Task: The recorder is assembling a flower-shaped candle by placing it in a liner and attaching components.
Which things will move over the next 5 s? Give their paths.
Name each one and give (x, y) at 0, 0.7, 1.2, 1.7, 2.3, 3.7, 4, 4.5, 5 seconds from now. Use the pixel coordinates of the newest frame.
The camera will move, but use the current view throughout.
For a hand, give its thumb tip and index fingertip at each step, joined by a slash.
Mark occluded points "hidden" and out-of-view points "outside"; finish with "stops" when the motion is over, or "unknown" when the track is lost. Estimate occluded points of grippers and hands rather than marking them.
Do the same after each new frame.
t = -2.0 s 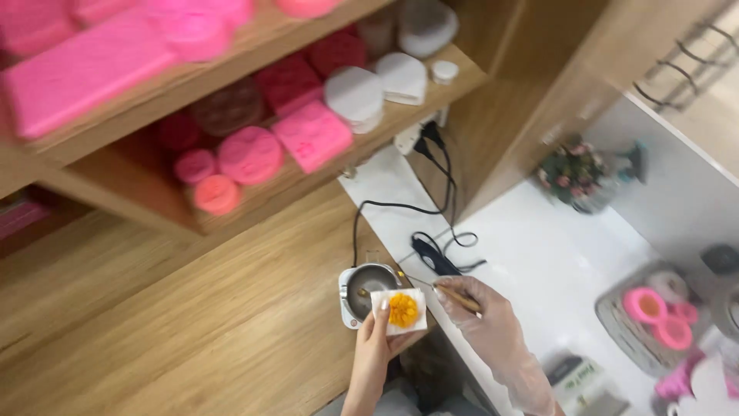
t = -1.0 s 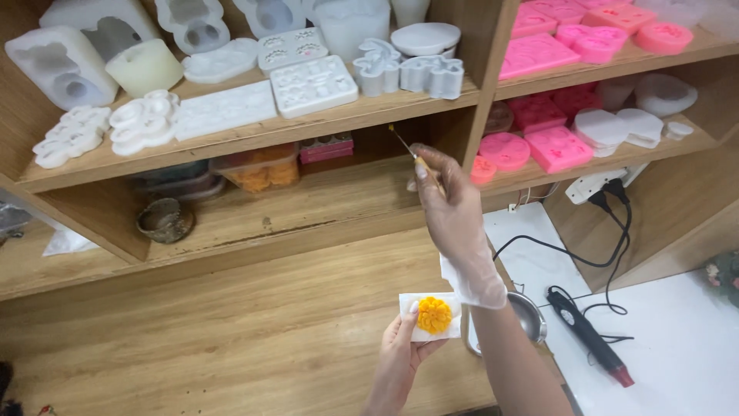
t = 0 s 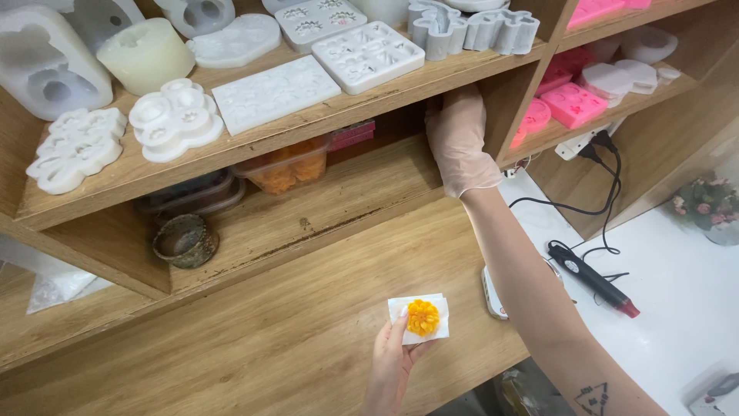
yellow flower candle: (423, 318) (431, 330) (541, 321) outside outside outside outside outside outside
white paper liner: (418, 320) (427, 332) (535, 322) outside outside outside outside outside outside
wooden-handled awl: hidden (484, 158) (690, 337) outside outside outside outside outside outside
left hand: (400, 315)/(416, 308) (410, 325)/(426, 318) (512, 317)/(530, 312) (719, 383)/(736, 377) outside outside outside outside outside
right hand: (432, 102)/(438, 78) (475, 154)/(472, 140) (695, 332)/(687, 325) outside outside outside outside outside outside

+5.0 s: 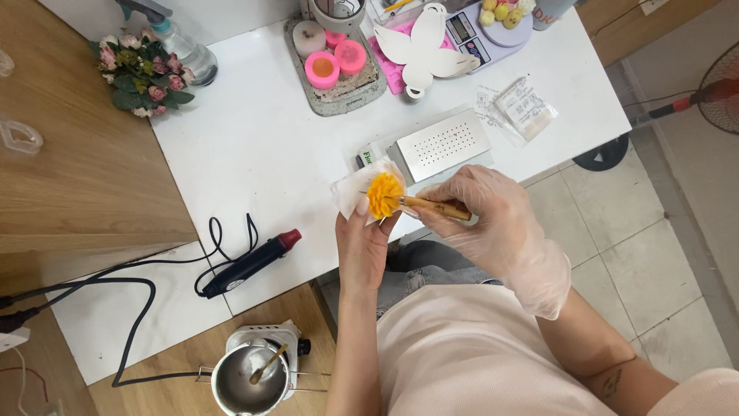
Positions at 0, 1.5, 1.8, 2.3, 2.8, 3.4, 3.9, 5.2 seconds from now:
yellow flower candle: (385, 195) (451, 114) (459, 110) (442, 171) (438, 186) (443, 186) (443, 182) (438, 202)
white paper liner: (360, 192) (454, 111) (465, 106) (443, 168) (437, 183) (441, 182) (441, 178) (438, 199)
wooden-handled awl: (427, 206) (527, 38) (495, 12) (414, 10) (410, 28) stops
yellow pencil-like tool: (400, 5) (400, 5) (400, 5) (400, 5) (400, 5) (400, 5) outside (386, 12)
left hand: (364, 201)/(367, 184) (435, 120)/(438, 114) (446, 113)/(445, 111) (425, 169)/(427, 173) (418, 181)/(421, 188) (421, 179)/(421, 187) (422, 177)/(423, 185) (414, 201)/(418, 203)
right hand: (417, 215)/(430, 199) (554, 13)/(540, 33) outside outside outside outside outside (414, 1)/(410, 1)

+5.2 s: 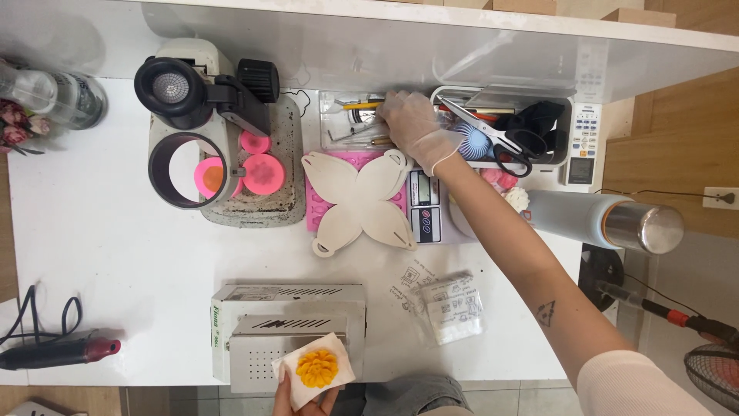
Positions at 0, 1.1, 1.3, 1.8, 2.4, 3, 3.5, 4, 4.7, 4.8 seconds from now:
yellow flower candle: (316, 367) (282, 388) (279, 384) (285, 349) (292, 334) (279, 346) (279, 346) (279, 346) hidden hidden
white paper liner: (313, 371) (281, 394) (278, 392) (280, 369) (267, 376) outside stops
black-handled scissors: (494, 139) (494, 139) (494, 139) (494, 139) (494, 139) (494, 139) (494, 139) (478, 146) (506, 229) (481, 356)
white candle wick: hidden (391, 95) (390, 108) (395, 253) (388, 394) outside outside (311, 340) (300, 301) (305, 297)
left hand: (280, 371)/(298, 355) (251, 399)/(269, 380) (246, 400)/(263, 381) (244, 377)/(260, 356) (262, 360)/(281, 354) outside outside/(307, 414) (294, 365)/(293, 341) (265, 321)/(281, 297) (267, 318)/(284, 295)
right hand: (386, 121)/(383, 118) (394, 105)/(393, 99) (390, 120)/(385, 113) (401, 262)/(404, 257) (395, 393)/(395, 389) outside outside (500, 161)/(505, 153) (501, 261)/(504, 245) (481, 385)/(456, 358)

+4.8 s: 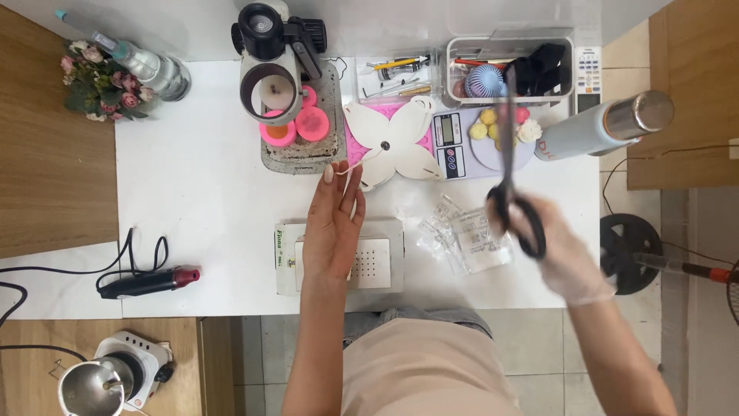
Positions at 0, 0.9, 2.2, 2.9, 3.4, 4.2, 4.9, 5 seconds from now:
black-handled scissors: (509, 179) (364, 260) (364, 252) (365, 254) (367, 251) (365, 250) (370, 246) (369, 244)
white candle wick: (356, 164) (356, 200) (349, 198) (349, 202) (355, 200) stops
left hand: (326, 176)/(337, 167) (335, 203)/(347, 192) (342, 202)/(346, 203) (342, 201)/(347, 201) (350, 201)/(355, 202) (353, 201)/(358, 201) (360, 201)/(364, 198) (361, 201)/(365, 199)
right hand: (510, 214)/(487, 213) (379, 279)/(367, 304) (368, 263)/(378, 295) (373, 264)/(375, 294) (373, 259)/(380, 289) (370, 258)/(376, 289) (377, 249)/(382, 280) (376, 246)/(382, 278)

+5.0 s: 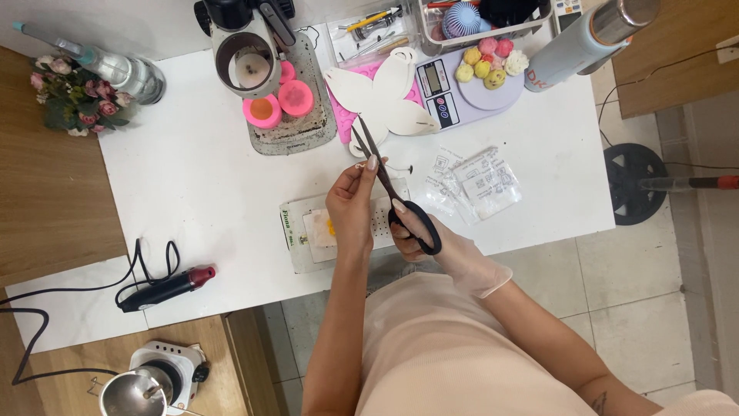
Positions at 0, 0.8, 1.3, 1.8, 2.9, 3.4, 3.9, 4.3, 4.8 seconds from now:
yellow flower candle: (330, 228) (330, 228) (330, 228) (330, 228) (330, 228) (347, 226) (342, 230) (332, 226) (329, 223)
white paper liner: (322, 229) (322, 229) (322, 229) (322, 229) (322, 229) (339, 230) (336, 235) (326, 231) (320, 226)
black-handled scissors: (390, 194) (373, 107) (459, 41) (491, 18) (482, 53) stops
white candle wick: (369, 164) (341, 85) (348, 62) (388, 56) (437, 149) (402, 201) (384, 221) (369, 208) (363, 214)
left hand: (372, 164)/(376, 163) (342, 91)/(351, 90) (344, 66)/(347, 63) (379, 62)/(390, 54) (386, 231)/(356, 212) (357, 248)/(312, 227) (340, 238)/(307, 225) (321, 243)/(300, 224) (341, 244)/(296, 220)
right hand: (397, 199)/(406, 232) (381, 109)/(386, 148) (456, 66)/(475, 70) (507, 39)/(521, 21) (442, 139)/(434, 144) (402, 198)/(403, 196) (386, 219)/(382, 212) (375, 207)/(372, 204) (363, 223)/(370, 212)

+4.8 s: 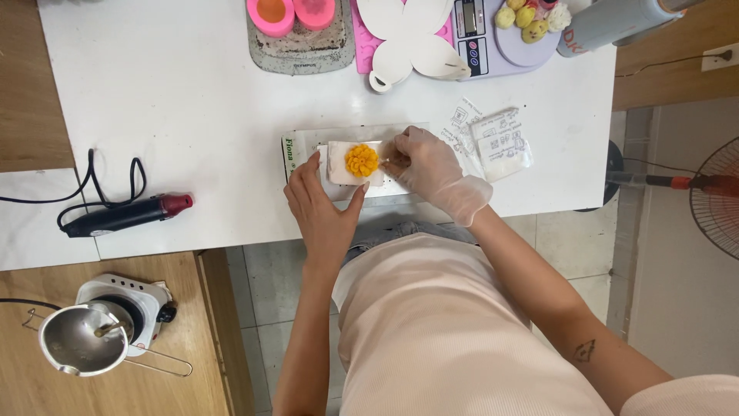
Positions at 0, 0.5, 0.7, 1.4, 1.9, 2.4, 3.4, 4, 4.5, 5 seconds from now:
yellow flower candle: (361, 161) (368, 163) (375, 168) (409, 173) (439, 148) (441, 141) (444, 133) (426, 78) (444, 79) (442, 82)
white paper liner: (352, 163) (360, 165) (359, 166) (376, 168) (385, 153) (400, 150) (406, 146) (414, 109) (429, 111) (432, 115)
white candle wick: (386, 158) hidden hidden hidden hidden hidden hidden (630, 103) (618, 100) (552, 154)
left hand: (361, 188)/(317, 155) (368, 183)/(338, 161) (357, 180)/(348, 175) (362, 169)/(361, 168) (377, 158)/(367, 165) (369, 147)/(386, 131) (397, 132)/(409, 111) (379, 90)/(445, 53) (390, 89)/(462, 54) (390, 98)/(446, 50)
right hand: (384, 169)/(394, 157) (389, 173)/(386, 145) (387, 181)/(381, 151) (413, 188)/(415, 163) (439, 165)/(442, 138) (444, 163)/(443, 131) (464, 162)/(458, 115) (592, 116)/(622, 71) (583, 108)/(594, 87) (570, 164)/(625, 98)

